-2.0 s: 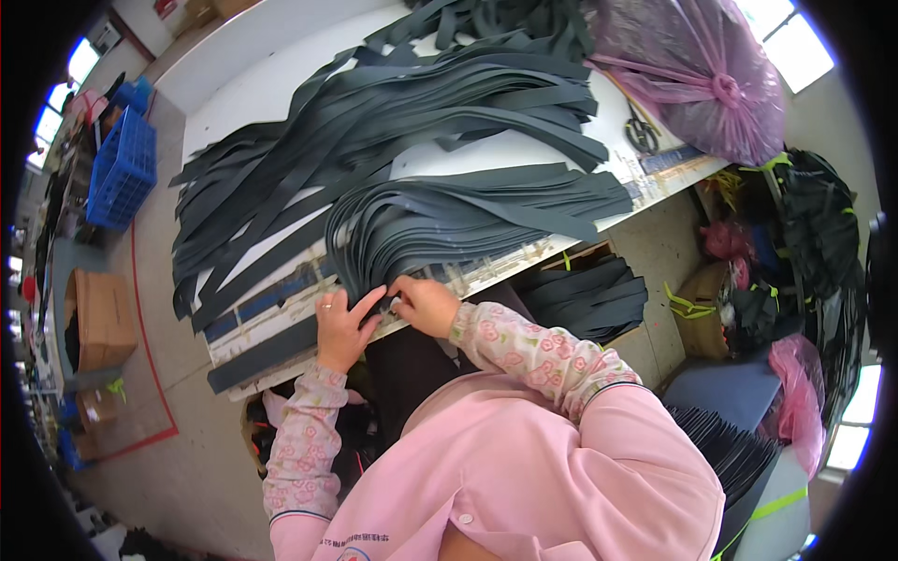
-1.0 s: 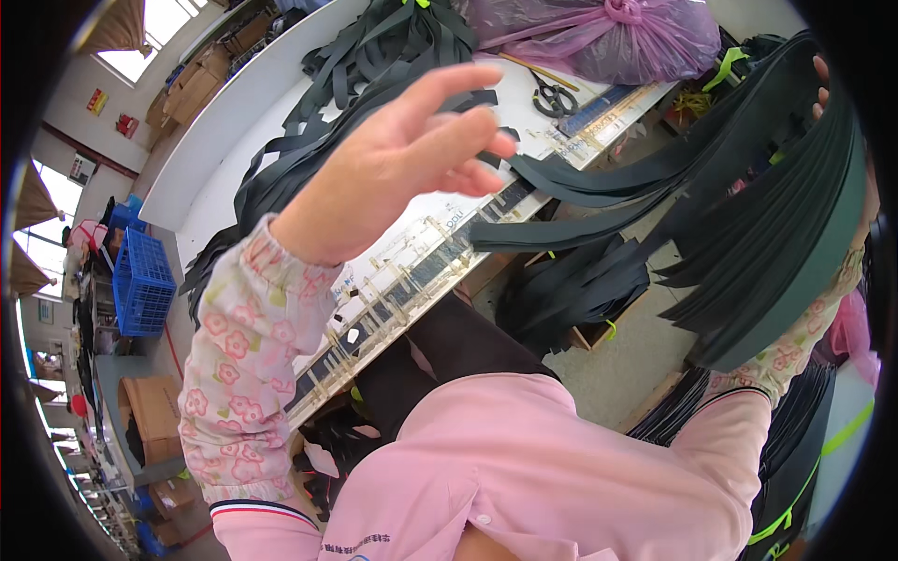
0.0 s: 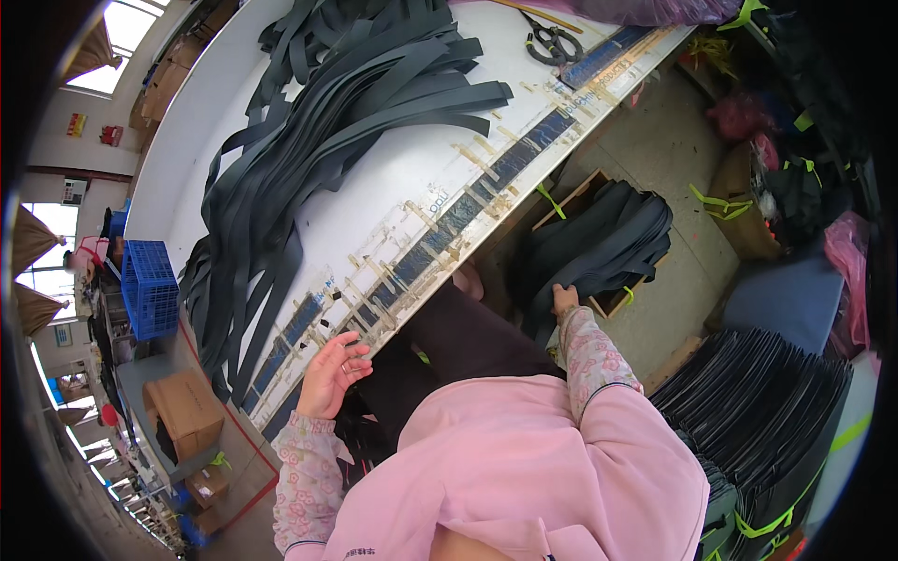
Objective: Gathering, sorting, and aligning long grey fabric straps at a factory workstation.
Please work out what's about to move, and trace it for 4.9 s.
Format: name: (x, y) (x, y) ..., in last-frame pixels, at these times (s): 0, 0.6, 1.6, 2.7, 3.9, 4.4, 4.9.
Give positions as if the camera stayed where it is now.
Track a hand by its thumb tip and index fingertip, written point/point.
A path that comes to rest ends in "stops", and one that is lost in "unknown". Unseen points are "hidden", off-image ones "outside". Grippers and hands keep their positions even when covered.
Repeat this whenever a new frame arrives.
bundle of grey fabric straps: (288, 126) (288, 126) (288, 126) (286, 171) (281, 176) (272, 173) (250, 167)
left hand: (337, 345)/(356, 336) (352, 338)/(369, 332) (228, 209)/(210, 202) (265, 209)/(248, 186) (258, 213)/(243, 190) (246, 210)/(231, 186) (299, 236)/(280, 203)
right hand: (556, 283)/(561, 283) (556, 319)/(574, 315) (289, 123)/(273, 113) (282, 175)/(258, 166) (274, 185)/(260, 171) (263, 183)/(249, 169) (232, 170)/(216, 164)

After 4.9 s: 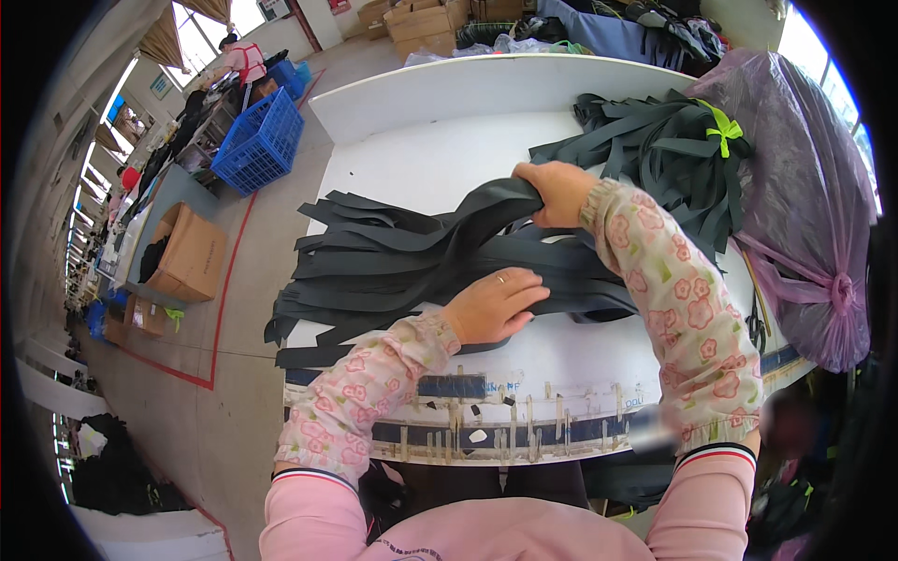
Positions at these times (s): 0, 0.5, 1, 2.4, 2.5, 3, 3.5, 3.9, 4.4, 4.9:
bundle of grey fabric straps: (505, 199) (614, 19) hidden hidden hidden outside outside outside (390, 514) (344, 494)
left hand: (525, 326)/(548, 293) (496, 368)/(509, 332) unknown

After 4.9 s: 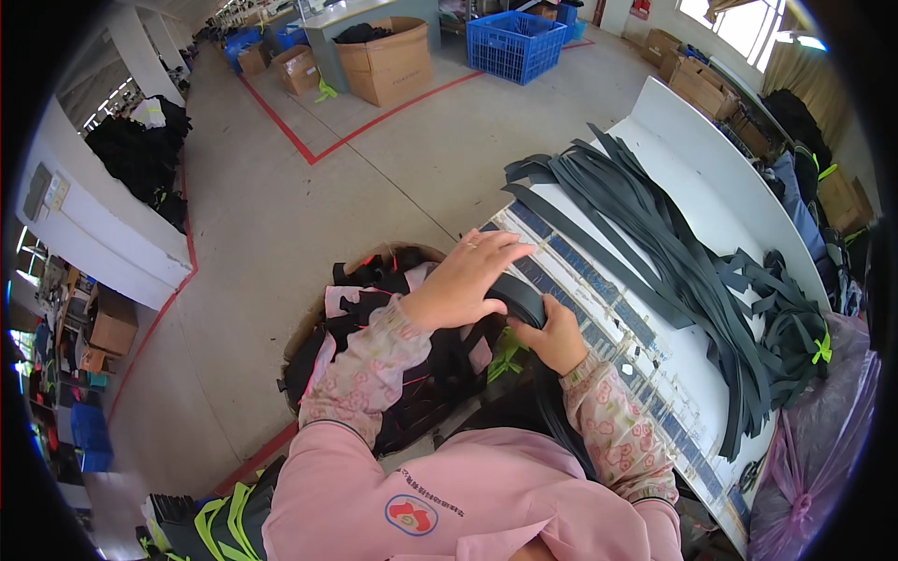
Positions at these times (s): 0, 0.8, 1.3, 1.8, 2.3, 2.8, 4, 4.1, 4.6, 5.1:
bundle of grey fabric straps: (533, 330) (552, 264) (564, 272) (579, 282) (585, 275) (590, 279) (600, 286) stops
left hand: (513, 295)/(521, 263) (540, 286)/(578, 224) (579, 314)/(594, 293) (596, 310)/(612, 298) (603, 295)/(621, 281) (611, 304)/(637, 275) (622, 324)/(636, 316) (617, 324)/(634, 316) (612, 305)/(647, 293) (616, 305)/(644, 298)
right hand: (513, 325)/(529, 313) (522, 311)/(549, 274) (529, 339)/(548, 287) (634, 236)/(642, 190) (600, 281)/(623, 207) (636, 244)/(628, 179) (645, 281)/(653, 249) (643, 279)/(652, 243) (652, 269)/(666, 244) (653, 278)/(646, 223)

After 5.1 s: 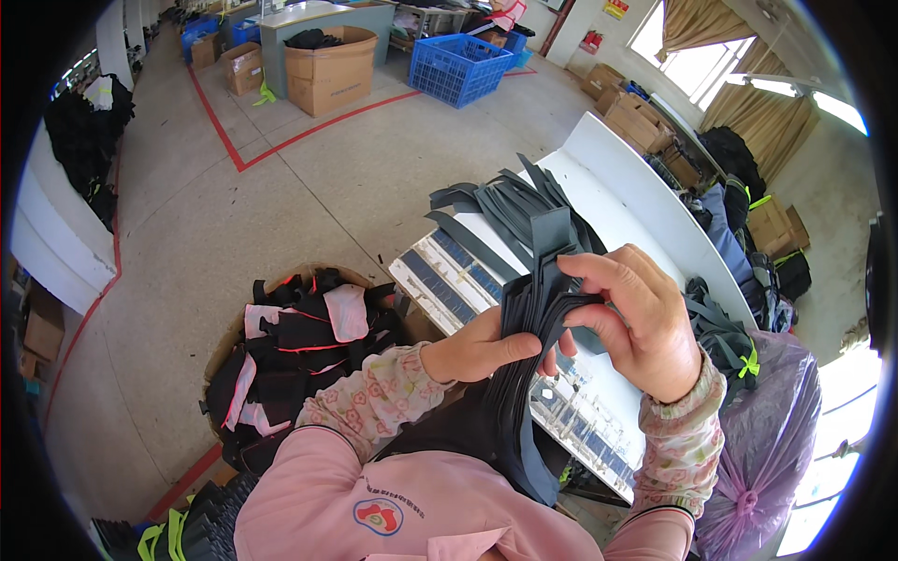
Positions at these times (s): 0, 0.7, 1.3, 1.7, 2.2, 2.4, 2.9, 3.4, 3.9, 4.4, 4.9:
bundle of grey fabric straps: (528, 325) (531, 329) (538, 337) (538, 338) (539, 337) (536, 336) (539, 341) (540, 342) (542, 353) stops
left hand: (541, 343)/(568, 334) (543, 354)/(566, 342) (552, 367)/(578, 334) (552, 365)/(578, 341) (549, 365)/(576, 345) (547, 362)/(576, 343) (551, 373)/(575, 352) (557, 378)/(578, 360) (534, 341)/(576, 335) stops
right hand: (579, 320)/(577, 270) (577, 328)/(582, 291) (598, 309)/(600, 272) (598, 325)/(589, 276) (589, 344)/(573, 278) (585, 351)/(568, 289) (584, 346)/(586, 314) (583, 346)/(578, 309) (580, 355)/(586, 312) (574, 360)/(577, 311) (571, 364)/(569, 308)

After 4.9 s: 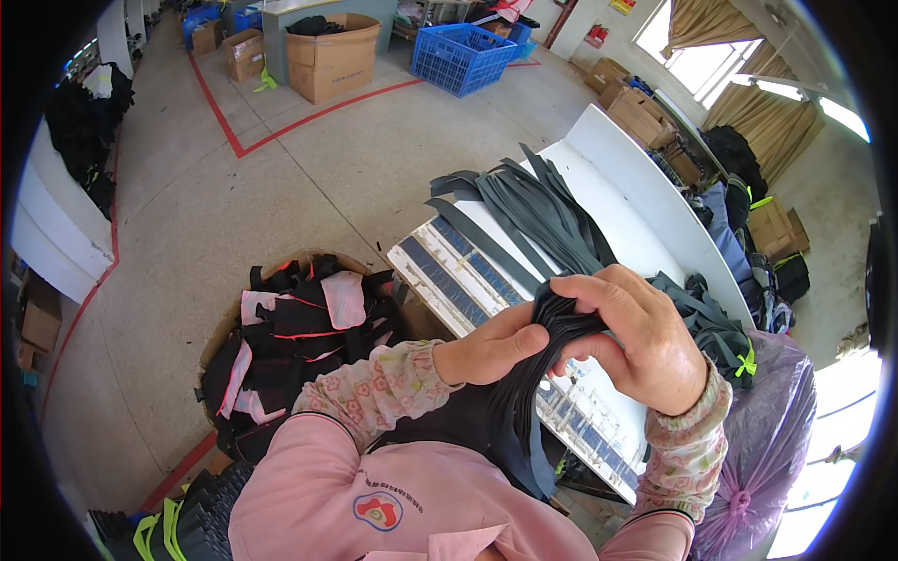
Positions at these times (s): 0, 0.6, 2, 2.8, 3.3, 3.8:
bundle of grey fabric straps: (540, 351) (546, 364) stops
left hand: (536, 331)/(583, 331) (546, 329)/(589, 334) (562, 404)/(595, 365) (561, 400)/(594, 361) (551, 409)/(587, 371) (562, 405)/(594, 369)
right hand: (573, 357)/(573, 299) (589, 356)/(590, 307) (605, 407)/(587, 282) (605, 363)/(615, 342) (603, 363)/(612, 346) (613, 362)/(603, 308)

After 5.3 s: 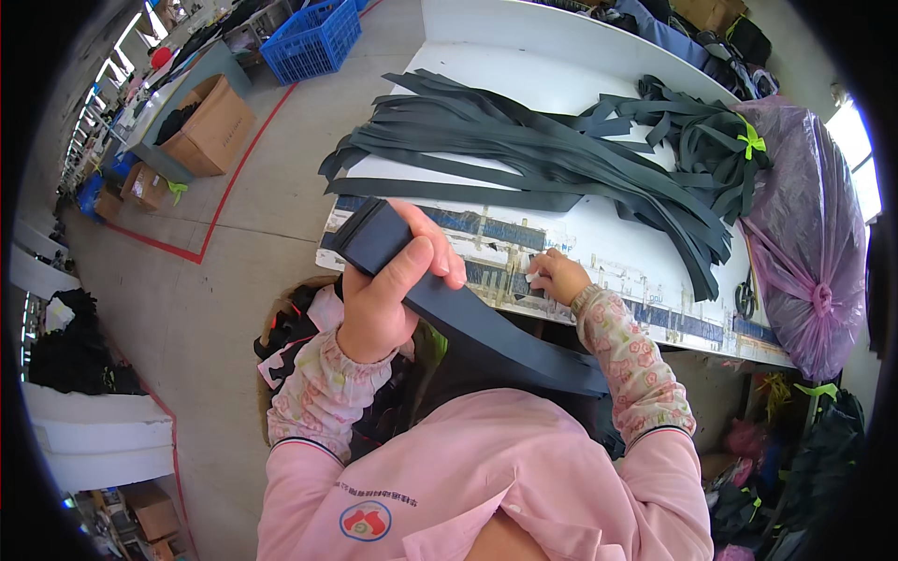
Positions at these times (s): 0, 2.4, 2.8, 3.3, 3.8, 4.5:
bundle of grey fabric straps: (477, 330) (697, 233) (570, 260) (517, 282) (433, 265) (415, 253)
right hand: (534, 290)/(533, 272) (657, 387)/(671, 369) (710, 358)/(718, 341) (717, 334)/(716, 317) (432, 240)/(423, 217) (390, 237)/(385, 215)

